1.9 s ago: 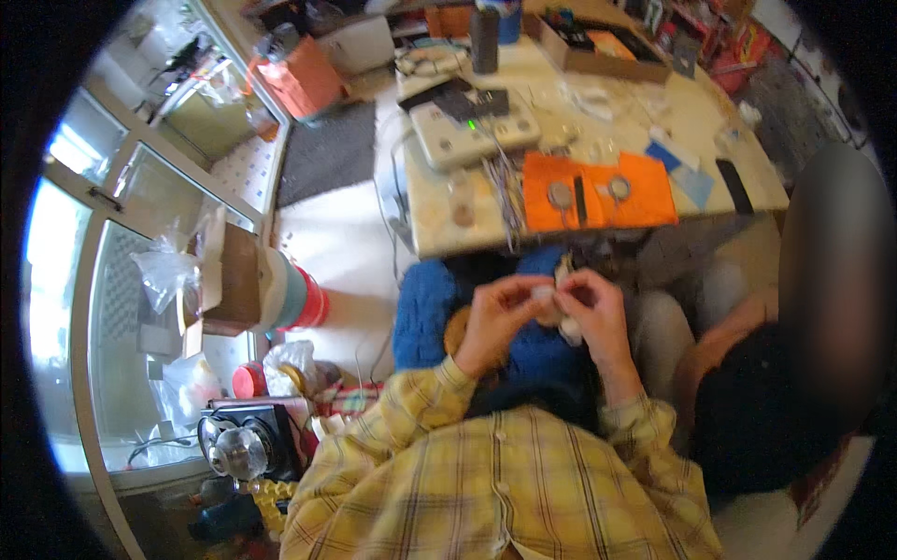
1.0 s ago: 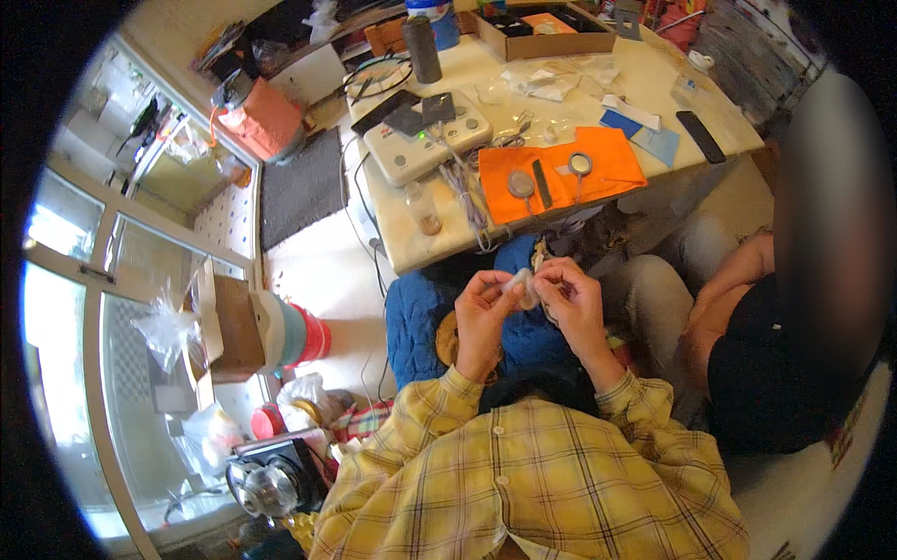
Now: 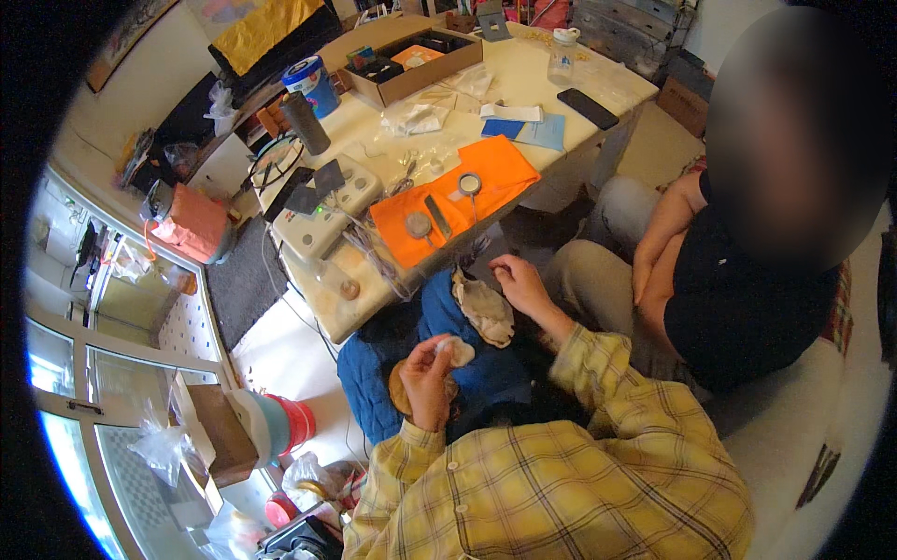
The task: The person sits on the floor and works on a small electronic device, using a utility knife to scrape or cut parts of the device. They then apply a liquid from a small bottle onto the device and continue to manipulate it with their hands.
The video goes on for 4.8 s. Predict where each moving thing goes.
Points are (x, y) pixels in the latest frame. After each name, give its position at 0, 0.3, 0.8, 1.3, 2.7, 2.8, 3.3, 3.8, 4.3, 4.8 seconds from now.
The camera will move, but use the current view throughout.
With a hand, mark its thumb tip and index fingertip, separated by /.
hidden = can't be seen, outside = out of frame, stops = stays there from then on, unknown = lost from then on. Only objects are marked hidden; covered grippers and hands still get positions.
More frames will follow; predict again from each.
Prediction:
round whitish gauze pad: (458, 351) (443, 339) (437, 322) (448, 326) (476, 184) (481, 182) (472, 181) (505, 156) (489, 209) (443, 264)
round metal-rimmed electrode disc: (469, 183) (469, 183) (469, 183) (469, 183) (476, 183) (481, 182) (474, 181) (504, 156) (488, 211) (441, 266)
left hand: (447, 345)/(446, 337) (434, 334)/(433, 326) (435, 320)/(432, 313) (453, 322)/(446, 316) (452, 177)/(455, 172) (448, 176)/(455, 172) (462, 220)/(463, 199) (463, 215)/(466, 198) (457, 222)/(458, 201) (418, 253)/(451, 239)
right hand: (496, 268)/(493, 263) (504, 218)/(500, 217) (453, 319)/(453, 318) (458, 316)/(455, 317) (474, 194)/(478, 171) (478, 193)/(483, 168) (470, 189)/(475, 162) (496, 169)/(507, 141) (490, 227)/(489, 186) (460, 262)/(452, 228)

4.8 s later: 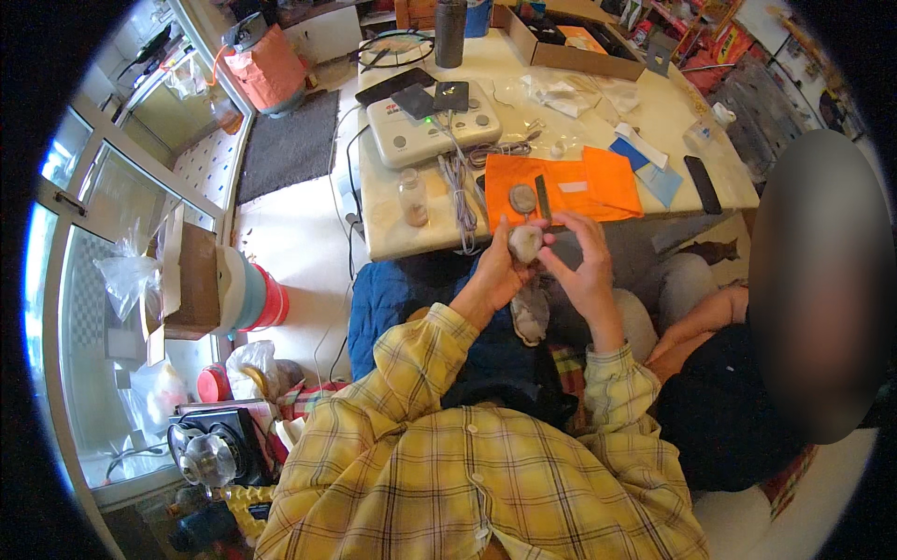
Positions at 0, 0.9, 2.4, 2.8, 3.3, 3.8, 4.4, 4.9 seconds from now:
round whitish gauze pad: (526, 242) (519, 257) (517, 258) (524, 262) (520, 265) (531, 263) stops
round metal-rimmed electrode disc: (526, 244) (519, 257) (519, 260) (526, 264) (530, 264) stops
flat black utility knife blade: (542, 197) (540, 196) (537, 284) (530, 272) (528, 267) (541, 275) (530, 267) (540, 277)
left hand: (504, 216)/(542, 223) (505, 229)/(536, 240) (497, 228)/(536, 239) (500, 231)/(541, 246) (521, 248)/(532, 250) (519, 244)/(541, 241) (516, 244)/(538, 241) (525, 250)/(542, 246)
right hand: (547, 252)/(561, 218) (550, 207)/(556, 207) (540, 287)/(540, 283) (533, 279)/(532, 278) (529, 269)/(531, 275) (548, 282)/(546, 282) (535, 270)/(534, 271) (540, 270)/(536, 274)

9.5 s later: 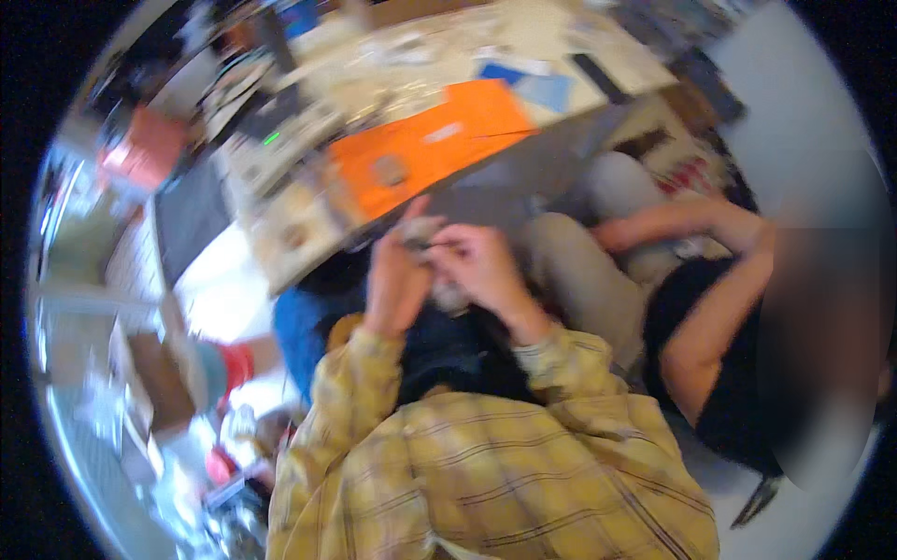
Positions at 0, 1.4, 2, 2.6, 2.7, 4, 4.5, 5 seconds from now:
round whitish gauze pad: (419, 234) (417, 242) (419, 239) (416, 237) (415, 238) (404, 235) stops
round metal-rimmed electrode disc: hidden (418, 243) (420, 240) (417, 239) (415, 240) (404, 235) stops
right hand: (427, 255)/(425, 251) (439, 239)/(439, 237) (435, 247)/(436, 243) (437, 245)/(437, 245) (436, 247)/(435, 246) (431, 238)/(425, 248) (420, 243)/(419, 251) (418, 245)/(419, 252)

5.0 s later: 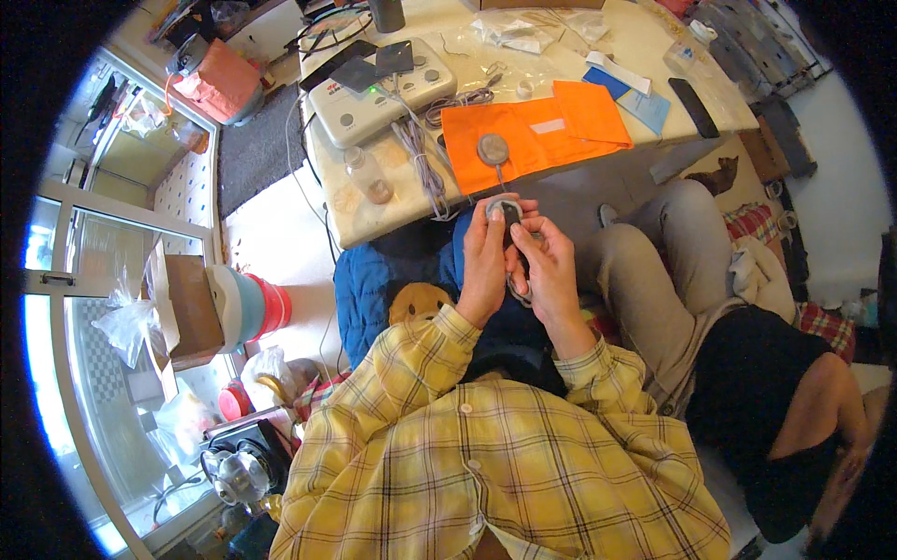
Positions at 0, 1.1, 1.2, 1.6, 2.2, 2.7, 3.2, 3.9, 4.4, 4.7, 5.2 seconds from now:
round whitish gauze pad: (503, 214) (492, 230) (491, 230) (495, 233) stops
round metal-rimmed electrode disc: (503, 214) (492, 230) (491, 230) (495, 233) stops
flat black utility knife blade: (513, 225) (509, 235) (508, 235) (504, 239) (503, 241) (503, 238) (504, 236) (507, 238) (508, 238) (508, 239) (509, 247)
left hand: (496, 209)/(515, 204) (494, 229)/(504, 216) (493, 228)/(505, 215) (494, 231)/(507, 218) (486, 226)/(504, 222) (491, 234)/(506, 223) (487, 235)/(498, 224) (481, 235)/(486, 220) (482, 239)/(488, 217) (489, 242)/(497, 224) (486, 229)/(485, 223)
right hand: (517, 227)/(515, 233) (512, 241)/(508, 245) (511, 240)/(508, 245) (511, 240)/(509, 246) (506, 245)/(506, 249) (507, 241)/(506, 245) (511, 243)/(508, 247) (511, 244)/(507, 248) (513, 243)/(505, 247) (511, 243)/(505, 250) (507, 249)/(504, 253)

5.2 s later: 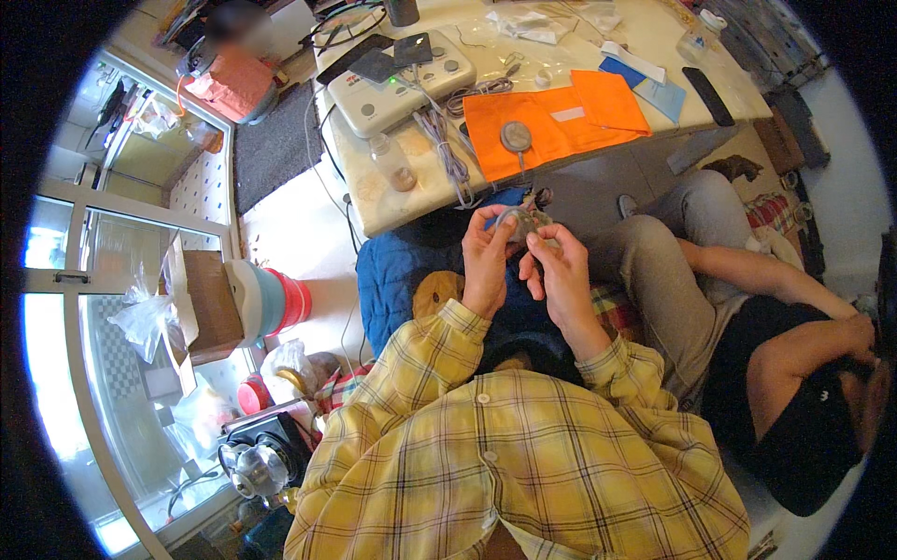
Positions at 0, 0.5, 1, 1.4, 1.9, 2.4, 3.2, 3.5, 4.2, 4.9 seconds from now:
round whitish gauze pad: (517, 224) (516, 225) (500, 219) (509, 232) (505, 225) (507, 226) (510, 230) (509, 231) (507, 227) (511, 224)
round metal-rimmed electrode disc: (517, 224) (516, 225) (500, 219) (509, 232) (506, 227) (508, 227) (510, 230) (509, 231) (507, 227) (511, 224)
flat black utility knife blade: (534, 232) (527, 230) (551, 219) (544, 228) (536, 224) (531, 225) (544, 205) (544, 223) (524, 216) (531, 229)
left hand: (510, 215)/(509, 210) (515, 223)/(521, 212) (502, 215)/(501, 199) (509, 224)/(510, 212) (509, 222)/(522, 212) (511, 224)/(523, 214) (507, 231)/(518, 215) (505, 233)/(516, 214) (491, 222)/(508, 206) (500, 222)/(515, 205)
right hand: (532, 234)/(529, 239) (530, 232)/(528, 238) (554, 226)/(551, 231) (549, 237)/(550, 234) (546, 226)/(541, 216) (540, 224)/(534, 215) (556, 206)/(554, 198) (555, 227)/(550, 214) (532, 216)/(526, 211) (539, 228)/(538, 221)

